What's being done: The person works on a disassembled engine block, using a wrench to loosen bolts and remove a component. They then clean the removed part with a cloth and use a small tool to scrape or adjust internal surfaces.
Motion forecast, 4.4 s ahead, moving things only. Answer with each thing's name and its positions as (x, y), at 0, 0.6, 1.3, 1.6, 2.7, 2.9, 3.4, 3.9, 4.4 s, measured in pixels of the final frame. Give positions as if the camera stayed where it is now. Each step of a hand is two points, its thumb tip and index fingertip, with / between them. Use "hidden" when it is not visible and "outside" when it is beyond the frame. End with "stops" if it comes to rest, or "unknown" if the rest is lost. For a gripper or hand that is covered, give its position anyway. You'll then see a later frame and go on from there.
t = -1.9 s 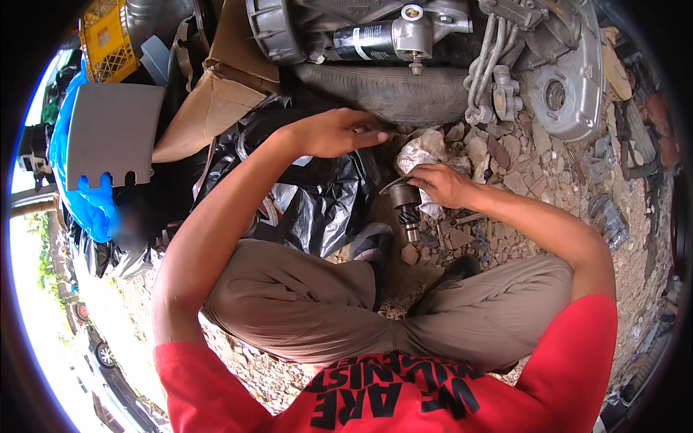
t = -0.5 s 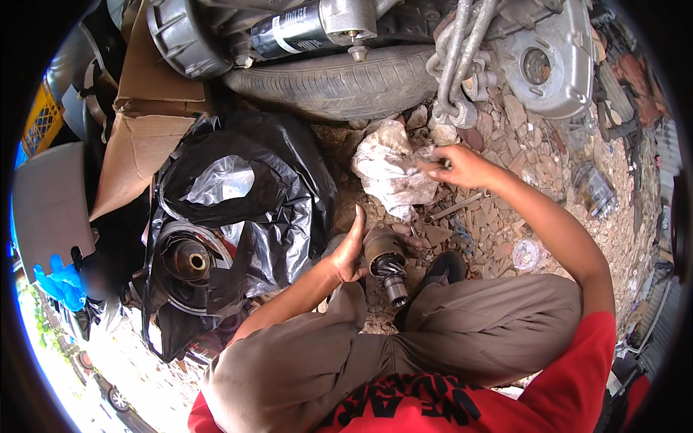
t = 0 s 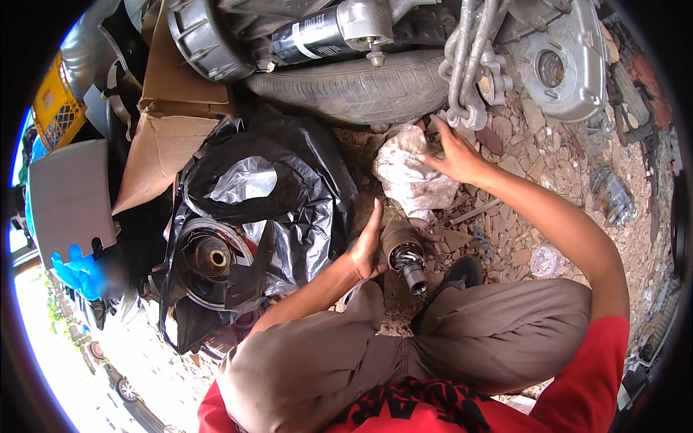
metal gear shaft assembly with flange: (405, 251) (402, 254) (416, 250) (408, 248) (374, 169) (376, 174) (362, 173) (356, 173) (357, 162)
stained white cloth: (414, 171) (367, 192) (361, 199) (380, 227) (367, 202) (365, 207) (387, 201) (407, 199) (355, 209)
folded brown sandpaper piece: (466, 173) (485, 180) stops
left hand: (371, 197)/(425, 224) (370, 201)/(403, 212) (374, 199)/(398, 192) (374, 198)/(416, 210) (318, 179)/(371, 161) (319, 178)/(370, 159) (313, 176)/(363, 159) (303, 176)/(359, 154) (304, 173)/(339, 160)
right hand: (422, 154)/(435, 115) (390, 234)/(384, 223) (388, 229)/(388, 225) (399, 211)/(396, 206) (385, 207)/(377, 194) (386, 209)/(380, 198) (417, 169)/(421, 163) (440, 201)/(442, 180) (364, 201)/(357, 174)

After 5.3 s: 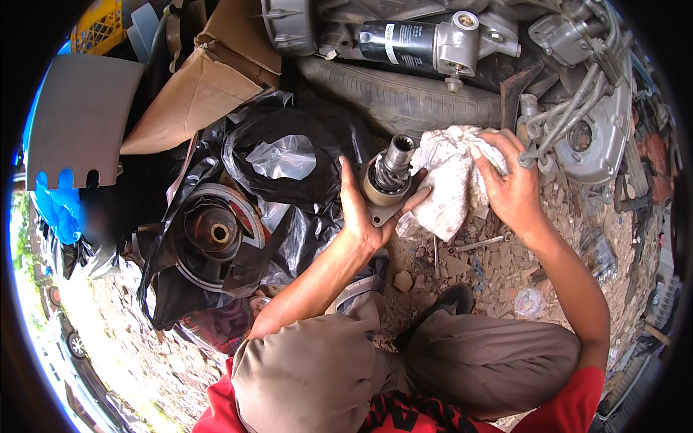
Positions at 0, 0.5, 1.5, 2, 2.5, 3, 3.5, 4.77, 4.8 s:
metal gear shaft assembly with flange: (389, 176) (396, 193) (407, 211) (405, 206) (402, 217) (398, 209) (394, 209) (454, 264) (453, 262)
stained white cloth: (448, 175) (460, 176) (460, 176) (458, 184) (427, 184) (457, 189) (452, 171) (466, 179) (466, 179)
left hand: (341, 157)/(396, 152) (348, 159)/(401, 166) (376, 172)/(414, 190) (379, 182)/(423, 194) (380, 180)/(415, 195) (366, 167)/(408, 186) (360, 170)/(407, 171) (467, 223)/(477, 246) (466, 220)/(477, 245)
right hand: (476, 156)/(481, 139) (439, 223)/(446, 169) (450, 216)/(457, 206) (475, 205)/(480, 193) (440, 207)/(443, 189) (487, 154)/(480, 162) (478, 182)/(472, 185) (492, 229)/(504, 217) (491, 229)/(503, 218)

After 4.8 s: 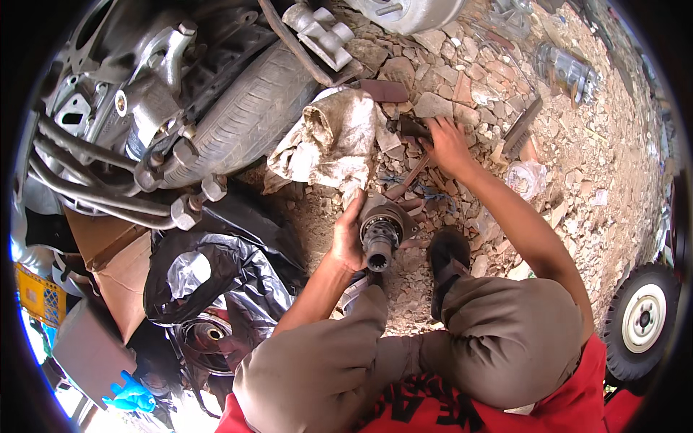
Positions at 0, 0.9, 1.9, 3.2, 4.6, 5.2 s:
metal gear shaft assembly with flange: (380, 229) (391, 259) (360, 218) (363, 244) (351, 221) (356, 218)
folded brown sandpaper piece: (413, 128) (409, 217) (417, 209) (407, 241) (387, 245) (394, 233)
left hand: (356, 185)/(403, 185) (365, 215)/(395, 214) (331, 204)/(371, 184) (339, 234)/(369, 198) (309, 215)/(348, 185) (324, 211)/(355, 184)
right hand: (425, 140)/(428, 119) (408, 233)/(402, 220) (400, 208)/(414, 204) (391, 246)/(410, 242) (380, 235)/(389, 230) (387, 224)/(395, 228)

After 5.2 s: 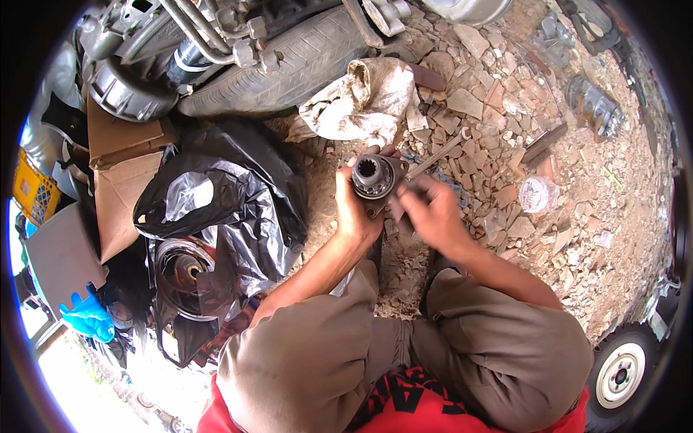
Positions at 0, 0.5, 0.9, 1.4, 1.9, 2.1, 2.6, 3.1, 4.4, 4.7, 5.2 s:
folded brown sandpaper piece: (406, 202) (397, 211) (397, 210) (399, 214) (406, 204) (417, 192) (416, 195) (412, 202) (408, 209) (415, 195) (438, 178)
right hand: (402, 191)/(408, 199) (396, 197)/(404, 204) (396, 200)/(396, 208) (394, 204)/(399, 211) (401, 194)/(405, 201) (413, 182)/(417, 192) (412, 185)/(421, 197) (409, 190)/(410, 202) (408, 191)/(412, 202) (409, 184)/(418, 196) (431, 166)/(429, 174)

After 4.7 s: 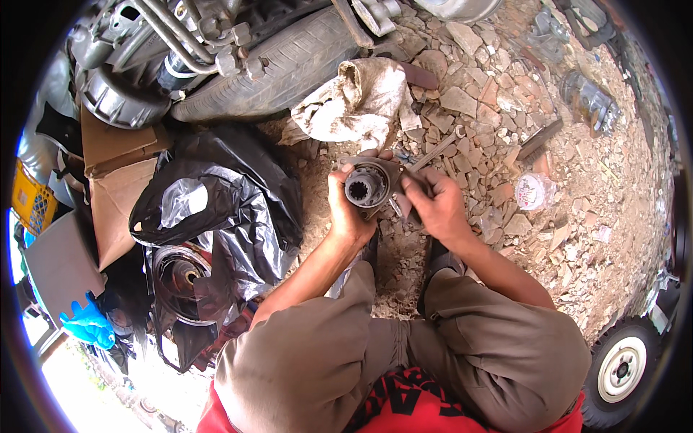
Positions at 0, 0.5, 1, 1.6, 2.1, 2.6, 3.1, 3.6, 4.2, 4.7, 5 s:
metal gear shaft assembly with flange: (367, 186) (365, 183) (366, 172) (363, 172) (365, 187) (345, 187) (359, 196) (346, 190) (343, 188) (356, 190) (329, 178)
folded brown sandpaper piece: (409, 195) (432, 178) (431, 167) (426, 163) (388, 180) (386, 192) (388, 179) (385, 193) (384, 191) (389, 179) (418, 173)
left hand: (341, 165)/(375, 152) (337, 161)/(375, 149) (337, 157)/(367, 150) (334, 153)/(377, 150) (331, 166)/(367, 159) (320, 170)/(355, 159) (329, 176)/(356, 170) (318, 172)/(347, 166) (322, 171)/(352, 165) (324, 171)/(356, 168) (298, 168)/(326, 158)
right hand: (403, 184)/(412, 196) (424, 165)/(422, 174) (435, 169)/(428, 153) (411, 179)/(410, 163) (381, 234)/(385, 167) (401, 228)/(388, 180) (399, 223)/(386, 160) (395, 225)/(381, 163) (395, 224)/(382, 161) (384, 216)/(383, 165) (415, 181)/(407, 170)

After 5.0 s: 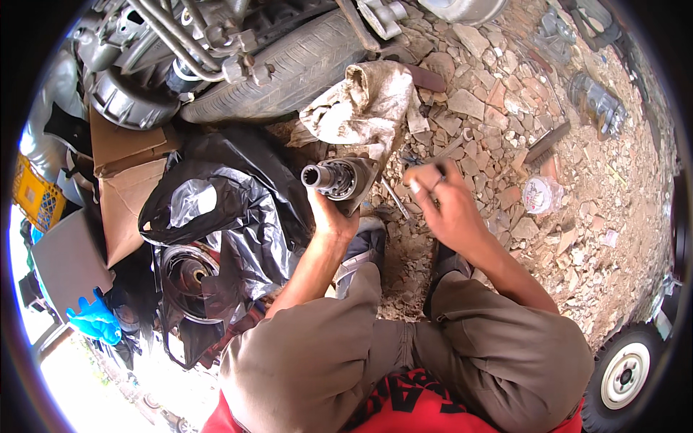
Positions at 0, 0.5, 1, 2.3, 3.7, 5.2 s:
metal gear shaft assembly with flange: (338, 180) (363, 185) (361, 191) (343, 182) (359, 184) (366, 198)
folded brown sandpaper piece: (424, 175) (409, 171) (396, 188) (390, 189) (405, 173) (393, 167)
left hand: (307, 170)/(335, 160) (334, 168)/(364, 162) (326, 176)/(363, 171) (315, 166)/(345, 158) (334, 166)/(366, 155) (345, 175)/(375, 170)
right hand: (421, 184)/(414, 173) (413, 190)/(396, 171) (402, 216)/(388, 180) (396, 217)/(383, 195) (397, 183)/(394, 164) (380, 227)/(379, 182)

